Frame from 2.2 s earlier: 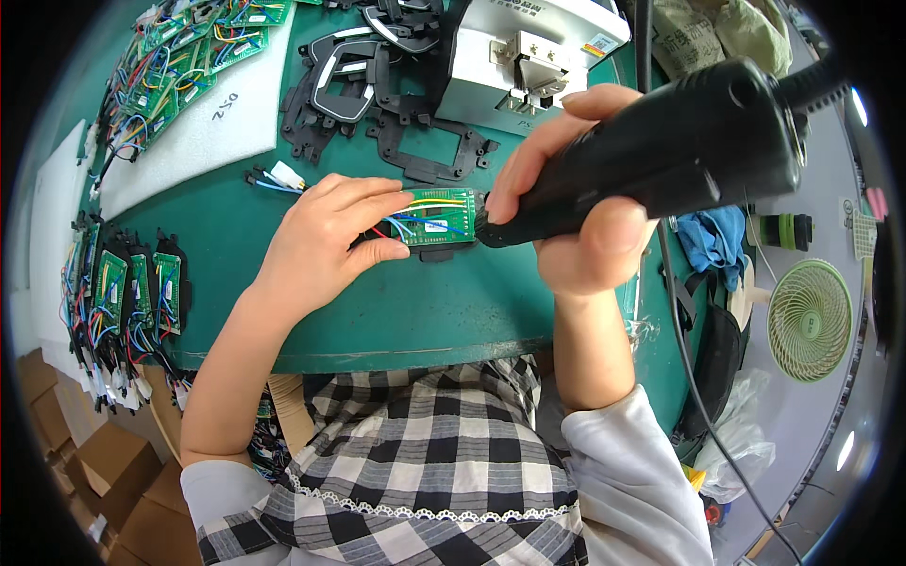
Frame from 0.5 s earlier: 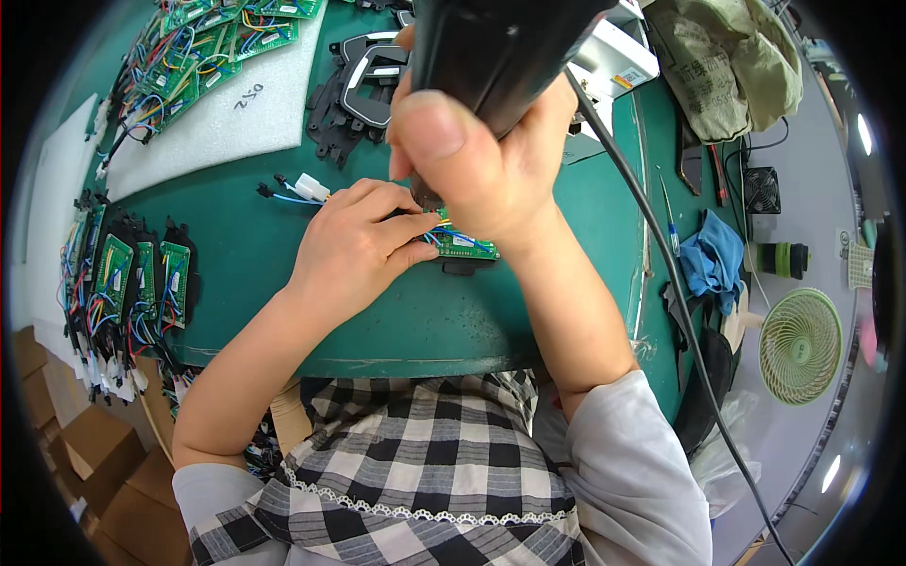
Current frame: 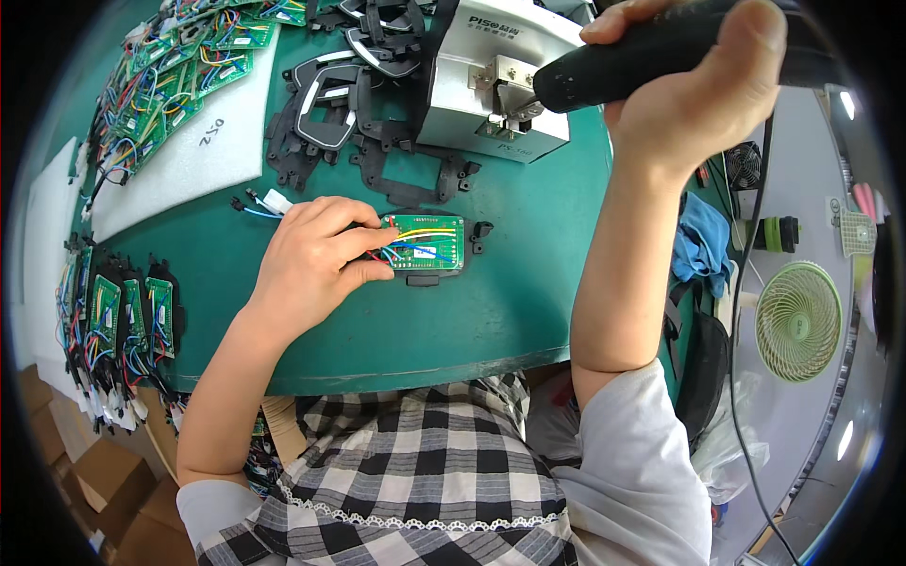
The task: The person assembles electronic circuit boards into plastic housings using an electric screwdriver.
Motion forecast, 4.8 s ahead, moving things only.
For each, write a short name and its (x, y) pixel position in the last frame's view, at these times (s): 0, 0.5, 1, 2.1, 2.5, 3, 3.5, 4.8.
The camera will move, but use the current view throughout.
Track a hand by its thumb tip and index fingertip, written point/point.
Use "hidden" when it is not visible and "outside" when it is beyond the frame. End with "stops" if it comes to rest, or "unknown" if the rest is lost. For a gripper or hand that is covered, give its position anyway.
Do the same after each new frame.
black electric screwdriver: (665, 59) (587, 116) (463, 135) (586, 153) (590, 169) (620, 174) stops
green circuit board in black housing: (422, 243) (421, 243) (421, 264) (72, 281) (69, 289) stops
black plastic housing frame: hidden hidden hidden (309, 174) (312, 155) (424, 262) stops
green circuit board with wires: hidden hidden hidden hidden hidden (182, 106) (179, 92) (271, 104)
left hand: (381, 273)/(386, 238) (384, 245)/(386, 229) (377, 242)/(375, 233) (69, 294)/(52, 282) (296, 197)/(296, 166) (178, 146)/(178, 69) (164, 109)/(179, 73) (263, 88)/(278, 56)

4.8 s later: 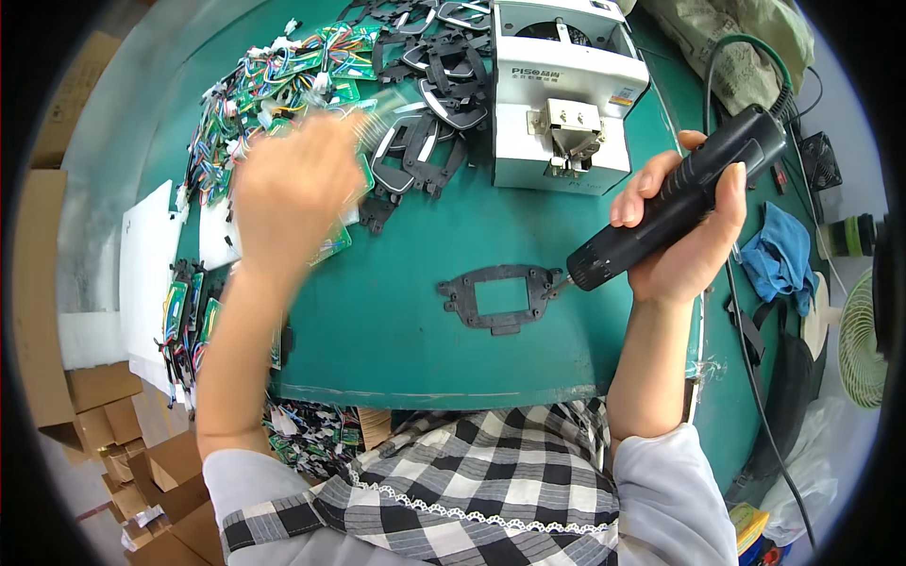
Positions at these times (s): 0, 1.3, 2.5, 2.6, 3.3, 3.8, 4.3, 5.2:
black electric screwdriver: (677, 198) (650, 101) (626, 162) (622, 157) (649, 85) (645, 102) (641, 89) (636, 232)
black plastic housing frame: (501, 297) (501, 297) (508, 285) stops
green circuit board with wires: (354, 163) (478, 255) (507, 281) (508, 280) (508, 281) (512, 276) stops
left hand: (345, 150)/(351, 122) (461, 289)/(438, 245) (484, 308)/(483, 268) (484, 310)/(482, 268) (479, 320)/(483, 273) (485, 308)/(475, 267) (479, 307)/(468, 275) (475, 302)/(471, 271)
right hand: (741, 168)/(675, 128) (724, 36)/(661, 11) (573, 208)/(563, 119) (583, 184)/(569, 111) outside (768, 62)/(666, 4) (738, 23)/outside (612, 281)/(596, 158)

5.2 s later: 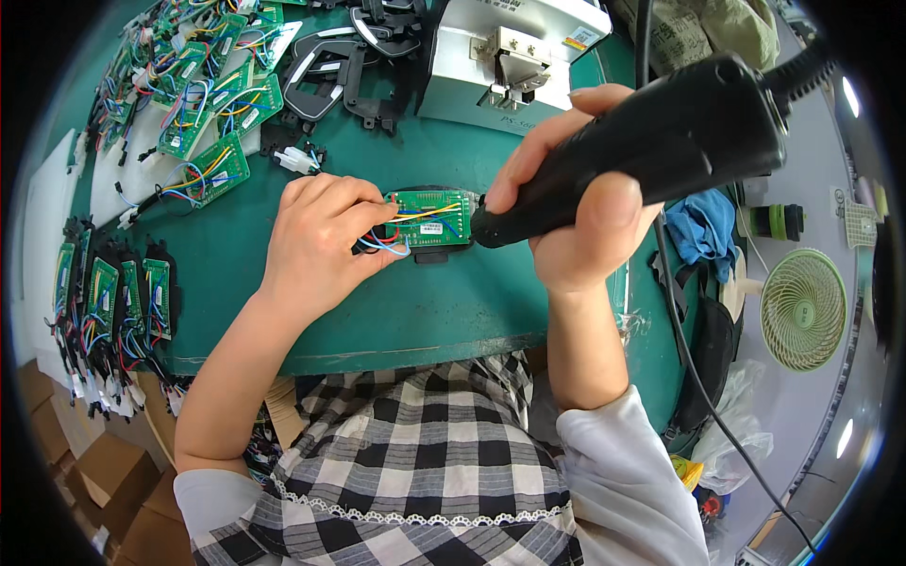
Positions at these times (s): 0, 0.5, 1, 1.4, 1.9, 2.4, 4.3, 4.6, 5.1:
black electric screwdriver: (630, 153) (713, 82) (653, 38) (516, 11) (481, 24) (644, 19) (623, 136) (614, 140) (606, 148)
black plastic housing frame: (430, 224) (434, 228) (432, 229) (437, 230) (438, 234) (432, 235) (74, 259) (71, 261) (66, 267)
green circuit board with wires: (429, 219) (430, 224) (431, 226) (438, 225) (438, 229) (429, 231) (69, 265) (67, 267) (61, 270)
left hand: (388, 253)/(387, 215) (389, 258)/(392, 219) (389, 259)/(394, 222) (396, 256)/(400, 221) (397, 254)/(400, 220) (400, 249)/(389, 221) (44, 274)/(42, 265) (139, 169)/(124, 157) (341, 98)/(363, 85)
right hand: (633, 188)/(571, 83) (810, 85)/outside (762, 9)/outside (419, 5)/(452, 5) (433, 22)/(418, 5) unknown

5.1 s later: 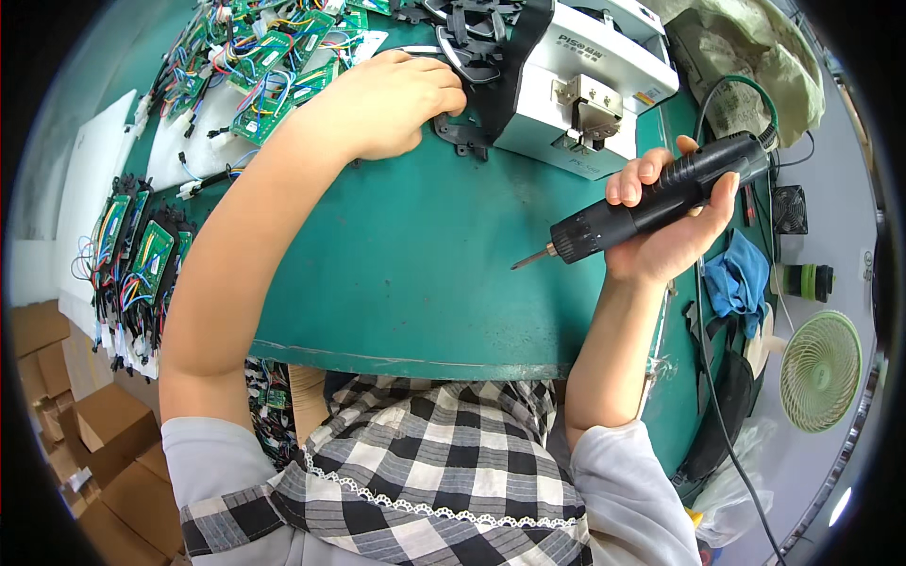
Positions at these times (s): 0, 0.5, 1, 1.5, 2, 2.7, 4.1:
black electric screwdriver: (658, 201) (690, 212) (679, 206) (747, 116) (717, 160) (668, 171) (724, 127)
black plastic housing frame: (456, 125) (465, 246) (475, 252) (475, 252) (475, 252) (473, 254) (486, 242)
green circuit board with wires: (263, 110) (263, 110) (268, 106) (239, 41) (363, 135) (469, 249) (483, 238)
left hand: (420, 116)/(442, 107) (490, 302)/(480, 260) (234, 143)/(268, 87) (268, 82)/(246, 32) (365, 191)/(337, 102) (437, 284)/(441, 226) (452, 270)/(435, 211)
right hand: (739, 184)/(683, 138) (771, 216)/(725, 152) (759, 202)/(710, 149) (831, 110)/(773, 51) (799, 149)/(734, 82) (715, 157)/(659, 90) (797, 98)/(723, 40)

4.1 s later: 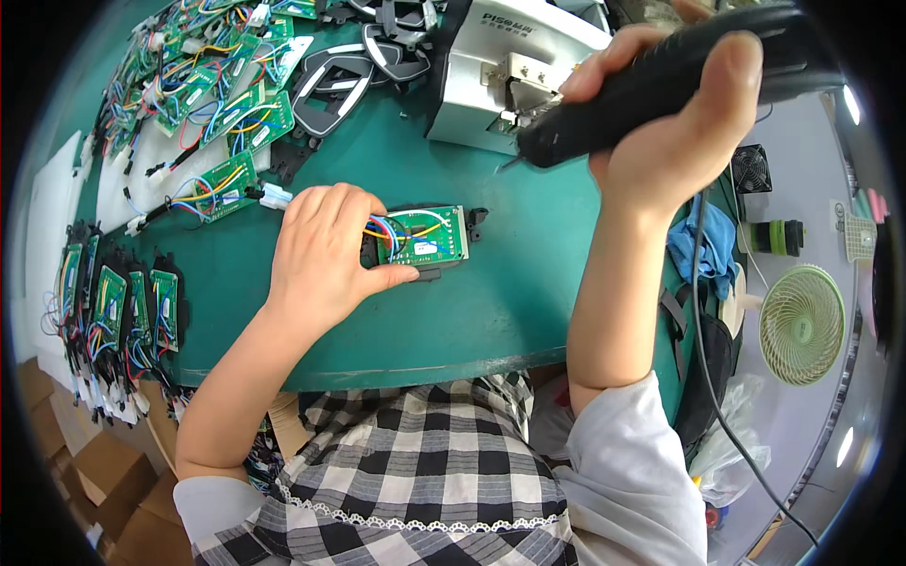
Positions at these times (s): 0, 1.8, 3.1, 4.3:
black electric screwdriver: (665, 88) (535, 49) (657, 60) (615, 185)
black plastic housing frame: (425, 241) (427, 244) (430, 242) (392, 265)
left hand: (398, 273)/(372, 215) (398, 269)/(399, 234) (400, 238)/(390, 226) (415, 264)/(400, 225)
right hand: (749, 46)/outside (471, 6)/(476, 17) outside (760, 180)/(635, 63)

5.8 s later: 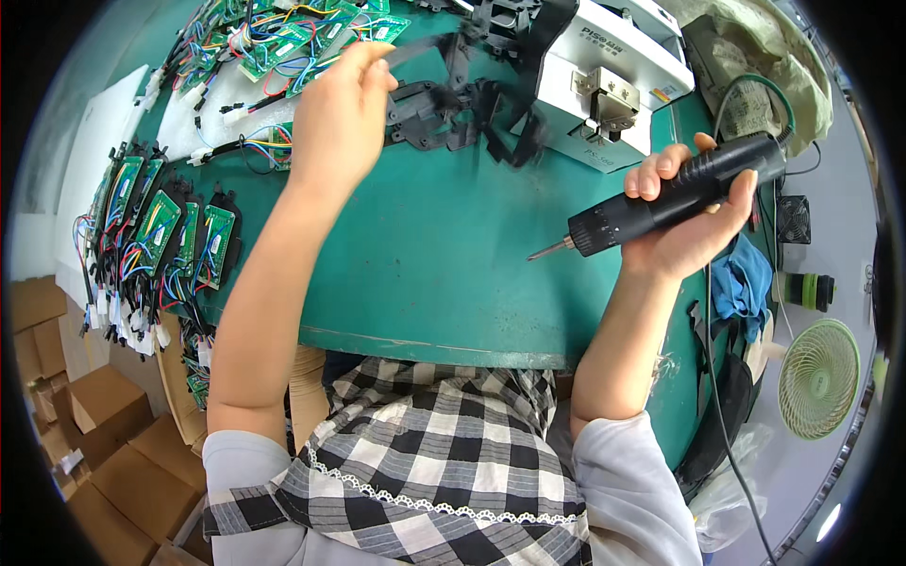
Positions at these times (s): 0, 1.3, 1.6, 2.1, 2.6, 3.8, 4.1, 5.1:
black electric screwdriver: (675, 195) (674, 191) (757, 163) (730, 96) (677, 134) (757, 99) (726, 112) (737, 152)
black plastic housing frame: (422, 59) (473, 223) stops
green circuit board with wires: (283, 146) (321, 132) (368, 114) (405, 143) (486, 221) stops
left hand: (383, 62)/(385, 51) (296, 166)/(309, 111) (349, 156)/(341, 100) (371, 185)/(359, 131) (455, 253)/(457, 211) (441, 261)/(456, 197) (448, 255)/(438, 189) (443, 254)/(441, 210)
right hand: (755, 183)/(699, 135) (748, 173)/(694, 135) (842, 186)/(787, 106) (798, 62)/(754, 42) (726, 101)/(676, 65) unknown

